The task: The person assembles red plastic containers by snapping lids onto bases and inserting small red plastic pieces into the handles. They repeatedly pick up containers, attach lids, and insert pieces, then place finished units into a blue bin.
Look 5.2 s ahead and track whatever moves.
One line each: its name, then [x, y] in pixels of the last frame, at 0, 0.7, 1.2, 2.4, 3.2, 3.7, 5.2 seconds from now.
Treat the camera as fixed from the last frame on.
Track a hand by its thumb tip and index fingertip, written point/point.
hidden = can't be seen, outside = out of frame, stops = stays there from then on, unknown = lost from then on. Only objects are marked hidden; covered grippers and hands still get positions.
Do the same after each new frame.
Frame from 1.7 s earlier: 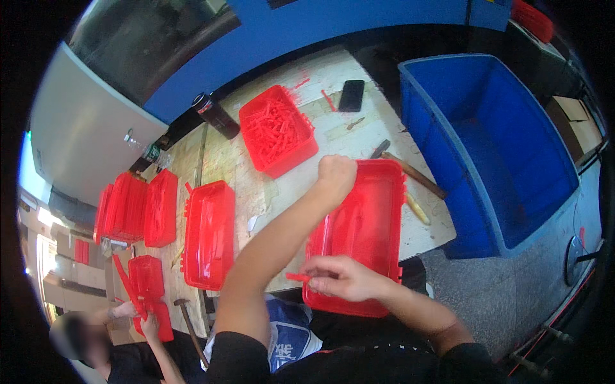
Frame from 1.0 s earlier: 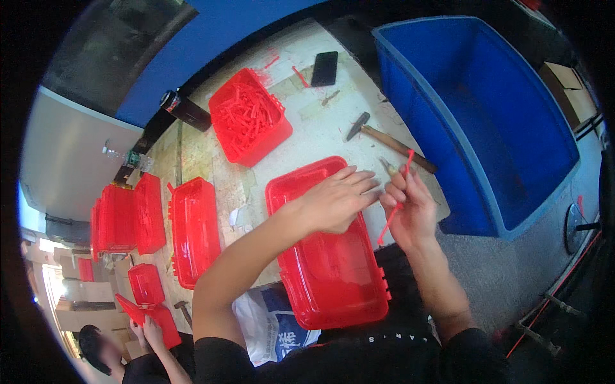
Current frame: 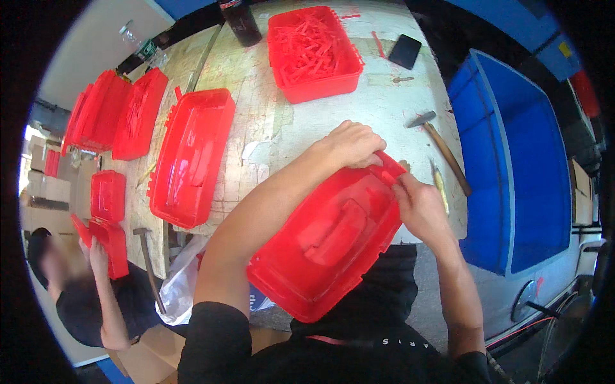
red plastic container lid: [329, 235] [335, 236] [335, 236] [338, 233] [336, 235] [337, 236] [322, 200]
thin red plastic strip: [386, 171] [356, 159] [358, 166] hidden hidden hidden [385, 212]
small yellow-handled knife: [440, 187] [440, 187] [440, 187] [440, 187] [440, 187] [440, 187] [415, 226]
left hand: [371, 164]/[371, 152] [341, 159]/[339, 148] [351, 169]/[336, 157] [342, 162]/[334, 157] [339, 158]/[336, 155] [337, 154]/[339, 151] [388, 168]/[373, 154]
right hand: [398, 189]/[402, 189] [377, 177]/[376, 171] [376, 176]/[373, 171] [353, 164]/[358, 174] [356, 155]/[351, 168] [353, 154]/[349, 166] [416, 219]/[405, 231]

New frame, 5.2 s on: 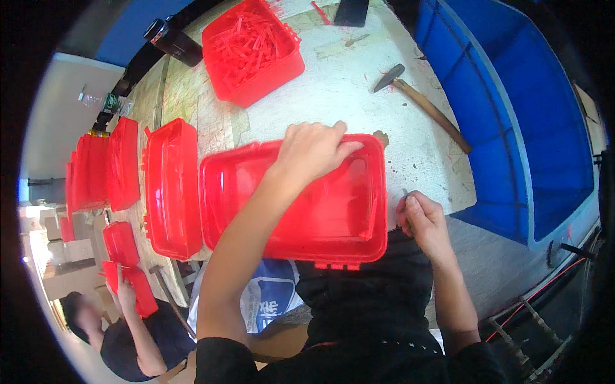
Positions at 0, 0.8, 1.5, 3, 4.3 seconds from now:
red plastic container lid: [296, 202] [301, 206] [294, 216] [303, 225] [306, 224]
small yellow-handled knife: [407, 206] [391, 201] hidden [390, 166] [402, 177]
left hand: [360, 146]/[340, 134] [356, 146]/[326, 146] [343, 157]/[320, 137] [341, 146]/[362, 122] [336, 145]/[353, 119]
right hand: [407, 197]/[398, 213] [390, 194]/[386, 213] [418, 224]/[421, 225] [397, 168]/[409, 179] [410, 179]/[419, 190]

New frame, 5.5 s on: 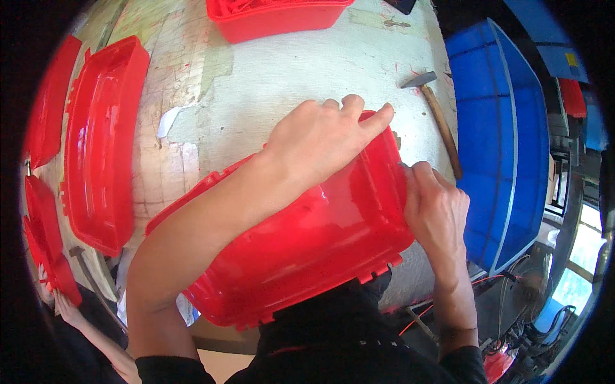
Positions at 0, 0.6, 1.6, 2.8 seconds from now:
red plastic container lid: [286, 221] [293, 219] [287, 204] [299, 152]
small yellow-handled knife: [407, 170] [418, 205] hidden [412, 148]
left hand: [344, 128]/[382, 105] [337, 124]/[379, 103] [299, 104]/[327, 69] [361, 96]/[334, 78]
right hand: [408, 172]/[418, 184] [419, 206]/[428, 216] [428, 195]/[425, 201] [419, 138]/[405, 155]

